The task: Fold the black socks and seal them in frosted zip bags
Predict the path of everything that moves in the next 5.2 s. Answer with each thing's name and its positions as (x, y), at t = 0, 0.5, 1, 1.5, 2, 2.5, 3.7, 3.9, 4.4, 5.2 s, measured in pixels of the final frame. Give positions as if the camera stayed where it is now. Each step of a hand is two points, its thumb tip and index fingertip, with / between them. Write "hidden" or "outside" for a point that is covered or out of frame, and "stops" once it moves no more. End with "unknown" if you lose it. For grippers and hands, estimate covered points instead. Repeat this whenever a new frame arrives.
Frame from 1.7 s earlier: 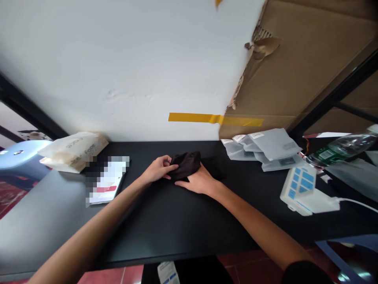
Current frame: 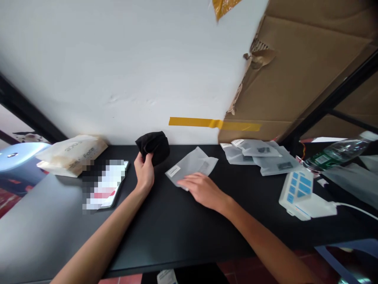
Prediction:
black sock: (154, 147) (210, 161) (198, 180) (201, 176) (204, 174) hidden hidden hidden hidden hidden
frosted zip bag: (191, 166) (183, 164) (171, 165) (180, 163) (188, 160) (195, 164) (184, 167) (184, 167) (180, 166) (184, 158)
left hand: (152, 151)/(155, 149) (197, 186)/(201, 168) (183, 177)/(184, 178) (186, 178)/(188, 177) (192, 183)/(194, 182) (199, 192)/(200, 186) (188, 179)/(188, 159) (188, 179)/(189, 160) (186, 178)/(191, 165) (187, 178)/(188, 175)
right hand: (188, 188)/(177, 180) (206, 161)/(206, 156) (198, 185)/(193, 173) (195, 175)/(195, 169) (203, 159)/(199, 161) unknown

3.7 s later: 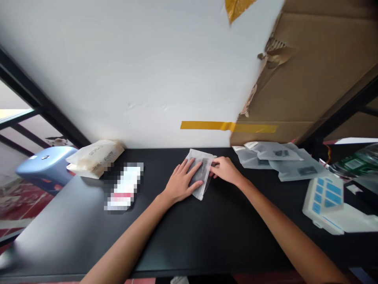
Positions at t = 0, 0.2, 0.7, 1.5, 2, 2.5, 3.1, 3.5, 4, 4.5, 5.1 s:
frosted zip bag: (198, 170) (198, 171) (193, 169) (196, 162) (196, 166) (198, 168) (280, 136) (278, 144) (202, 164) (195, 159) (197, 157)
left hand: (200, 182)/(200, 162) (200, 182)/(201, 163) (199, 181)/(203, 168) (200, 181)/(200, 178) (198, 184)/(204, 186) (197, 183)/(203, 186) (196, 180)/(199, 173) (198, 180)/(200, 174) (188, 175)/(197, 168) (185, 170)/(191, 164) (180, 163)/(181, 163)
right hand: (202, 168)/(203, 169) (206, 170)/(208, 171) (203, 185)/(198, 185) (203, 182)/(197, 183) (214, 171)/(209, 172) (220, 162)/(217, 159) (290, 147)/(291, 139) (282, 152)/(280, 140) (207, 172)/(202, 176) (215, 168)/(210, 168) (219, 162)/(213, 163)

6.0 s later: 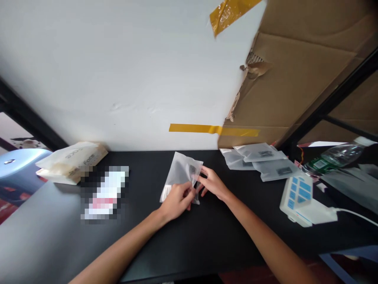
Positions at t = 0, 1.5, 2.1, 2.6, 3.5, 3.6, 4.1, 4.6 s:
black sock: hidden (190, 182) (190, 179) (181, 175) (188, 173) (189, 170) (188, 184) (183, 191)
frosted zip bag: (182, 176) (233, 155) (266, 152) (272, 152) stops
left hand: (195, 189)/(191, 199) (194, 194)/(192, 179) (188, 187)/(192, 174) (167, 164)/(166, 156) (169, 171)/(168, 166) (165, 177)/(165, 171) (163, 174)/(164, 172) (183, 187)/(184, 171)
right hand: (192, 175)/(192, 168) (246, 147)/(247, 151) (271, 149)/(278, 159) (194, 186)/(193, 177) (210, 175)/(210, 175) (216, 172)/(215, 176) (215, 176)/(211, 175) (189, 189)/(188, 171)

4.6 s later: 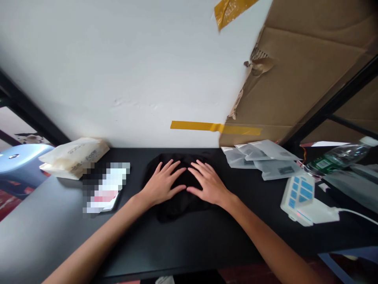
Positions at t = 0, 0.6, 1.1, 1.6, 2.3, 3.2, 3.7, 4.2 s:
black sock: (183, 188) (184, 187) (186, 192) (185, 185) (184, 174) (191, 167) (180, 169) (189, 169)
left hand: (183, 184)/(185, 168) (168, 165)/(168, 155) (158, 180)/(164, 183) unknown
right hand: (189, 186)/(188, 169) (201, 165)/(198, 152) (221, 173)/(214, 178) (229, 200)/(225, 203) (208, 163)/(204, 161) (165, 182)/(168, 170) (184, 186)/(187, 165) (186, 181)/(188, 163)

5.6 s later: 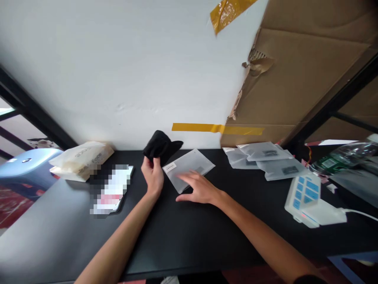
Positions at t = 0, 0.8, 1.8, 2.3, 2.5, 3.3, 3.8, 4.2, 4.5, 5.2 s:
black sock: (158, 147) (199, 180) (202, 175) (204, 176) (203, 183) (201, 181) (206, 174) hidden hidden hidden
frosted zip bag: (189, 168) (179, 166) (182, 159) (180, 162) (184, 165) (192, 163) (202, 169) (193, 176) (192, 171) (185, 171)
left hand: (157, 157)/(160, 153) (186, 181)/(188, 184) (189, 172)/(190, 173) (193, 175)/(195, 177) (196, 179)/(197, 181) (195, 180)/(204, 172) (207, 194)/(205, 195) (209, 198)/(203, 188) (201, 199)/(201, 182) (195, 189)/(200, 169)
right hand: (178, 194)/(175, 179) (198, 180)/(196, 172) (198, 172)/(198, 168) (203, 169)/(201, 167) (199, 170)/(199, 172) (199, 164)/(198, 166) (202, 159)/(203, 159) (195, 169)/(197, 169) (190, 171)/(192, 170) (203, 185)/(195, 181)

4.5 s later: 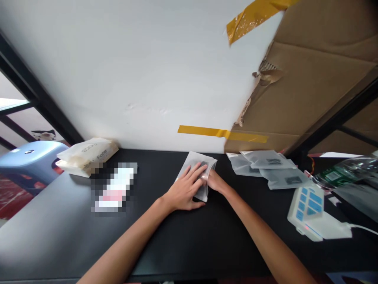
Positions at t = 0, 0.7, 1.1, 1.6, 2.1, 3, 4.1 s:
frosted zip bag: (197, 174) (189, 173) (190, 167) (200, 178) (223, 168) (269, 151) (191, 164)
left hand: (204, 202)/(204, 186) (198, 192)/(204, 172) (197, 183)/(202, 181) (204, 195)/(212, 194) (202, 190)/(206, 187) (205, 189)/(207, 189) (167, 173)/(181, 168)
right hand: (195, 174)/(197, 173) (207, 189)/(198, 184) (206, 185)/(200, 185) (222, 169)/(214, 163) (235, 170)/(221, 164) (275, 165)/(269, 155) (214, 171)/(210, 171)

